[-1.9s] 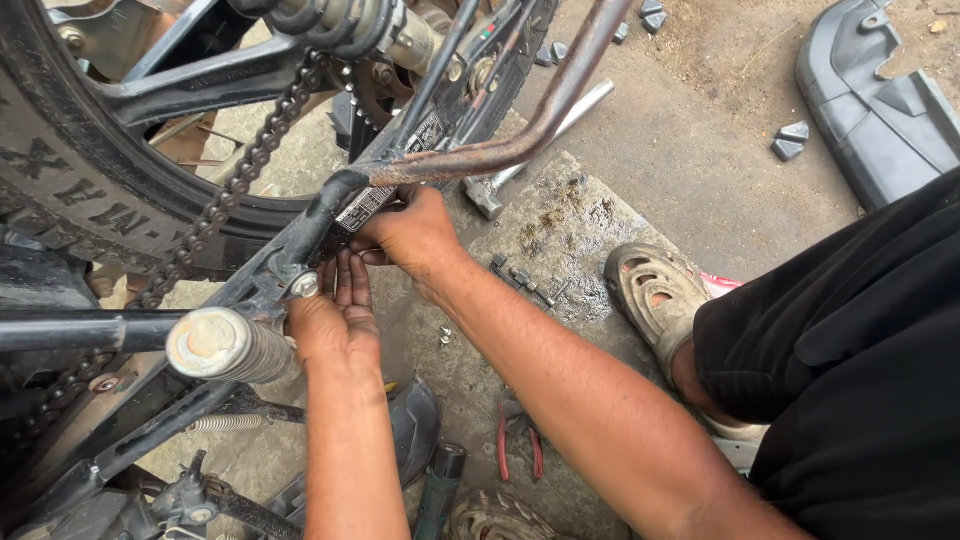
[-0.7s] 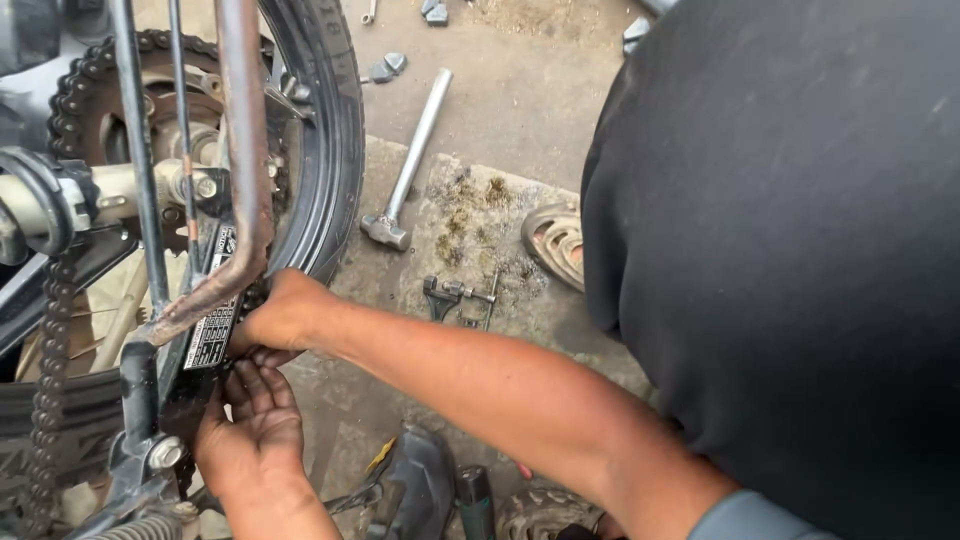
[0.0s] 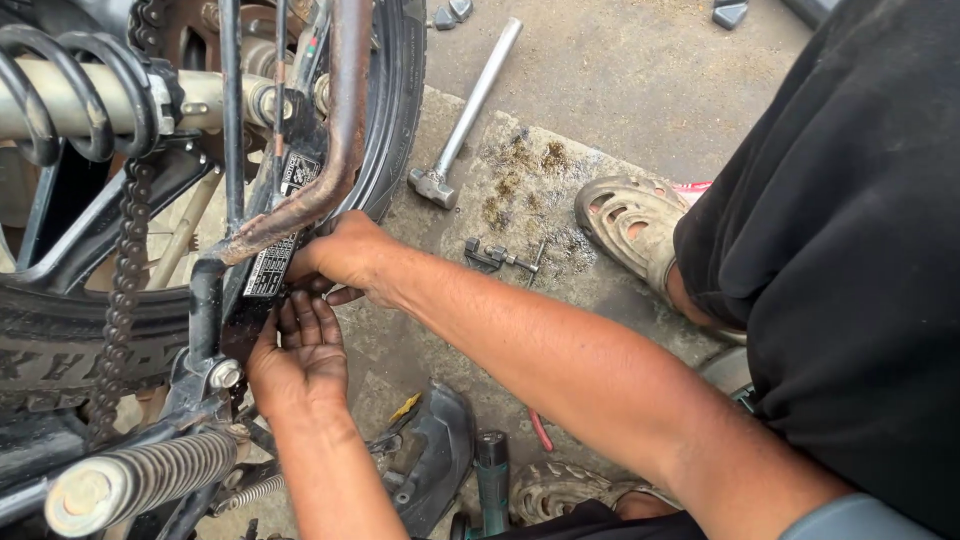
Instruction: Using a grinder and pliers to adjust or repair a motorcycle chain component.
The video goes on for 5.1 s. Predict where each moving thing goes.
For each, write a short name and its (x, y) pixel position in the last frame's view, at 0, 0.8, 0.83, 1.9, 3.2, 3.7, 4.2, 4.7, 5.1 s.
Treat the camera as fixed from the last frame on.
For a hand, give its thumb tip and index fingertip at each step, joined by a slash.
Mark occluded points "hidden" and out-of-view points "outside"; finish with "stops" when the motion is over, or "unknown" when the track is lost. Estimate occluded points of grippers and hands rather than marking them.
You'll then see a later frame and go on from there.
motorcycle drive chain: (127, 270) (127, 258) (127, 262) (121, 249) (124, 237) (138, 232) (143, 291) (146, 313) (145, 289)
left hand: (270, 314)/(279, 303) (245, 300)/(265, 284) (248, 300)/(265, 285) (260, 311)/(271, 299) (262, 300)/(270, 292) (256, 306)/(267, 299) (263, 316)/(272, 307) (264, 315)/(280, 310) (269, 312)/(284, 304)
right hand: (287, 275)/(295, 272) (266, 246)/(260, 239) (260, 239)/(256, 234) (283, 273)/(285, 272) (286, 279)/(297, 273) (296, 271)/(316, 273) (449, 320)/(437, 316) (459, 323)/(451, 319) (424, 332)/(423, 315)

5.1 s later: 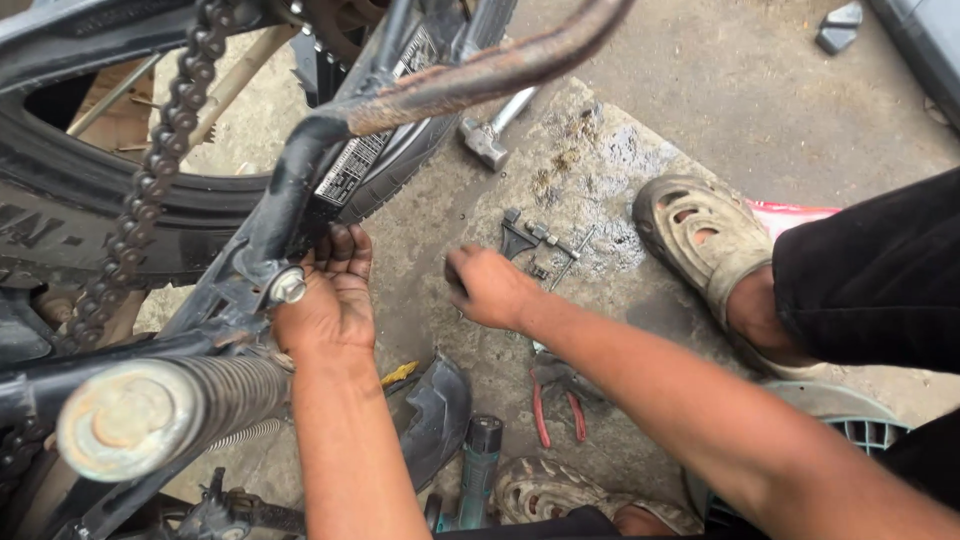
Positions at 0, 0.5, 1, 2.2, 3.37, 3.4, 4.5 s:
chain breaker tool with T-handle: (535, 240) (535, 240) (535, 240) (535, 240) (527, 243) (525, 240) (414, 244)
motorcycle drive chain: (158, 165) (153, 158) (151, 165) (148, 164) (139, 195) (138, 195) (163, 159)
left hand: (298, 232)/(316, 227) (304, 221)/(308, 217) (301, 210)/(313, 194) (296, 211)/(326, 191) (306, 223)/(310, 227) (304, 221)/(309, 227) (312, 219)/(315, 217)
right hand: (456, 296)/(458, 277) (358, 235)/(375, 199) (342, 235)/(366, 196) (336, 230)/(356, 209) (541, 253)/(552, 231) (541, 251)/(551, 230) (413, 280)/(434, 264)

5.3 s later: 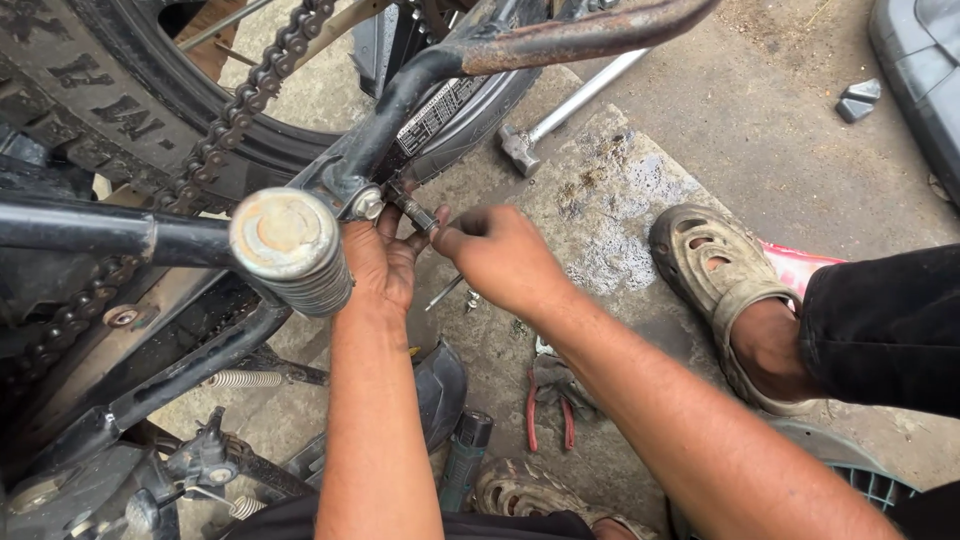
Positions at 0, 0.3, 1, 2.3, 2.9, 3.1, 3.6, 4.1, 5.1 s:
right hand: (435, 233)/(451, 245) (428, 254)/(463, 231) (428, 259)/(452, 238) (433, 259)/(466, 250) (439, 266)/(465, 250) (426, 262)/(463, 251) (433, 261)/(462, 233) (435, 263)/(467, 251) (474, 294)/(484, 235)

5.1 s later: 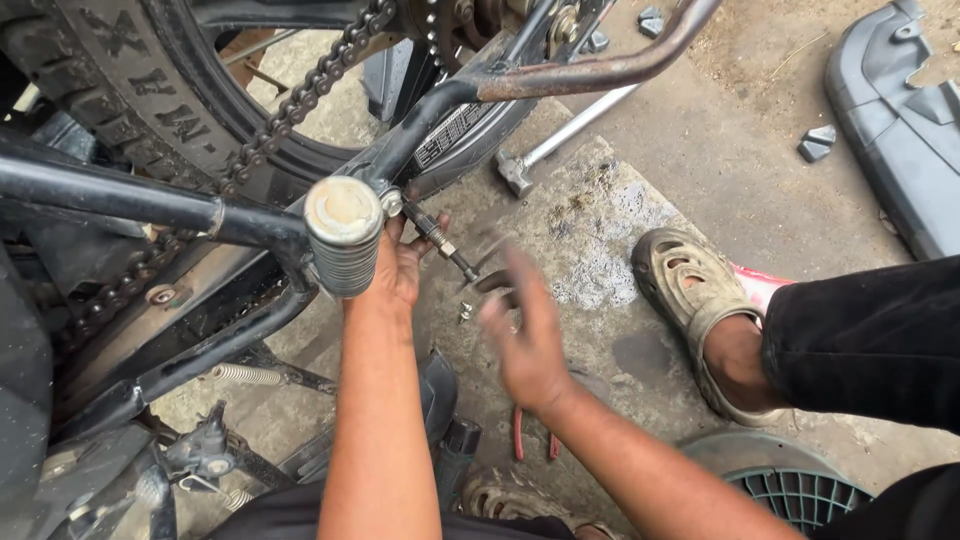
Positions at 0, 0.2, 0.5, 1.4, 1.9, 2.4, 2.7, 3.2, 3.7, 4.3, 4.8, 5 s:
chain breaker tool with T-handle: (441, 243) (444, 249) (445, 252) (435, 239) (428, 231) (434, 226) (432, 225) (429, 236) (430, 244) (435, 245) stops
motorcycle drive chain: (267, 141) (282, 130) (288, 133) (278, 143) (278, 142) (291, 130) (290, 133) (281, 147) (280, 156) (278, 158) (273, 157) (277, 148)
left hand: (370, 199)/(377, 187) (378, 200)/(382, 188) (388, 204)/(385, 191) (372, 208)/(380, 196) (378, 202)/(384, 192) (379, 197)/(385, 189) (384, 199)/(389, 189) (380, 211)/(384, 197) (382, 213)/(388, 198) (392, 226)/(401, 216) (385, 209)/(395, 201) (381, 201)/(394, 195)
right hand: (483, 300)/(491, 250) (475, 311)/(476, 284) (485, 304)/(474, 310) (430, 264)/(439, 269) (430, 238)/(436, 255) (437, 230)/(436, 251) (434, 230)/(436, 253) (437, 257)/(440, 269) (433, 269)/(451, 275) (442, 256)/(435, 264) (435, 236)/(429, 249) (438, 231)/(428, 245)

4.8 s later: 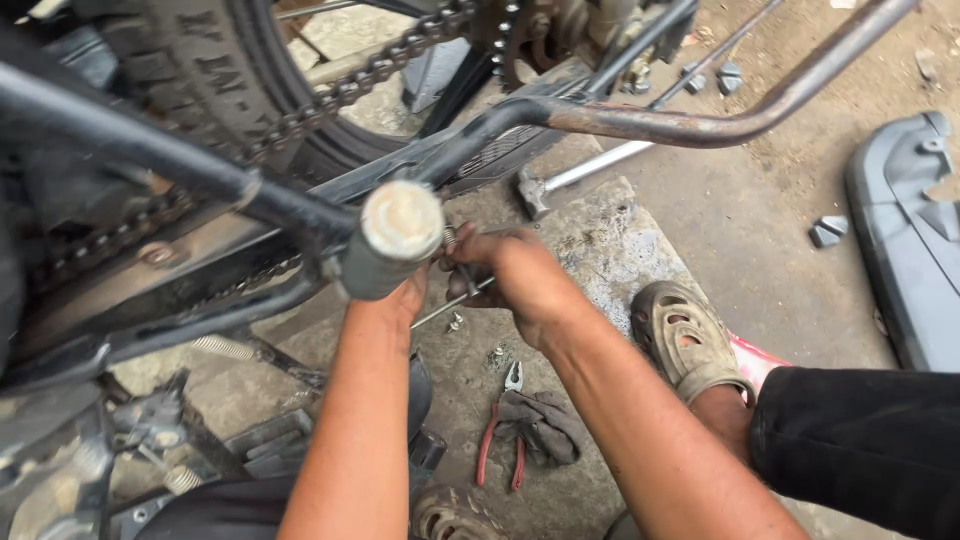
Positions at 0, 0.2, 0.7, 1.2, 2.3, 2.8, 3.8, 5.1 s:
chain breaker tool with T-handle: (458, 270) (457, 263) (439, 246) (438, 244) (457, 311) (463, 306) (477, 296) (499, 324)
motorcycle drive chain: (300, 123) (306, 115) (291, 109) (273, 117) (287, 127) (297, 135) (294, 123) (294, 120)
left hand: (405, 202)/(416, 196) (402, 194)/(417, 190) (372, 205)/(399, 193) (367, 210)/(395, 195) (395, 231)/(400, 226) (377, 236)/(384, 231) (348, 299)/(356, 291) (353, 211)/(365, 205)
right hand: (458, 246)/(448, 258) (462, 242)/(448, 253) (444, 248)/(433, 258) (447, 246)/(432, 257) (452, 257)/(437, 256) (441, 270)/(435, 273) (444, 263)/(429, 264) (487, 375)/(495, 336)

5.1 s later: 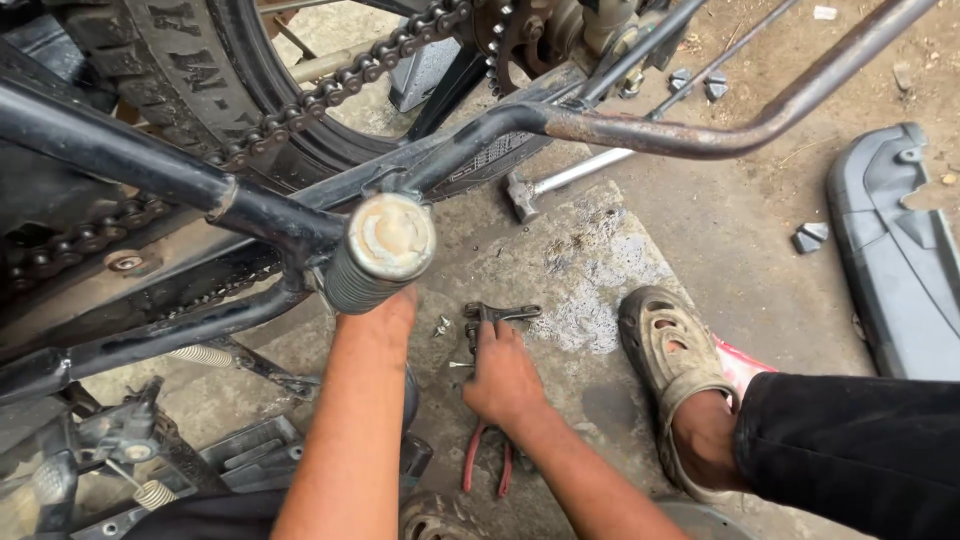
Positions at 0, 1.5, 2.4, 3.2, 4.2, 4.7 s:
chain breaker tool with T-handle: (487, 320) (485, 344) stops
motorcycle drive chain: (293, 117) (283, 115) (283, 122) (320, 125) (317, 116) (320, 92)
left hand: (349, 207)/(360, 201) (350, 215)/(378, 205) (341, 216)/(356, 209) (355, 237)/(355, 233) (363, 216)/(374, 216) (386, 209)/(389, 210)
right hand: (476, 368)/(484, 330) (431, 193)/(430, 188) (517, 228)/(517, 228) (528, 149)/(526, 152) (450, 185)/(454, 166) (442, 194)/(454, 168)

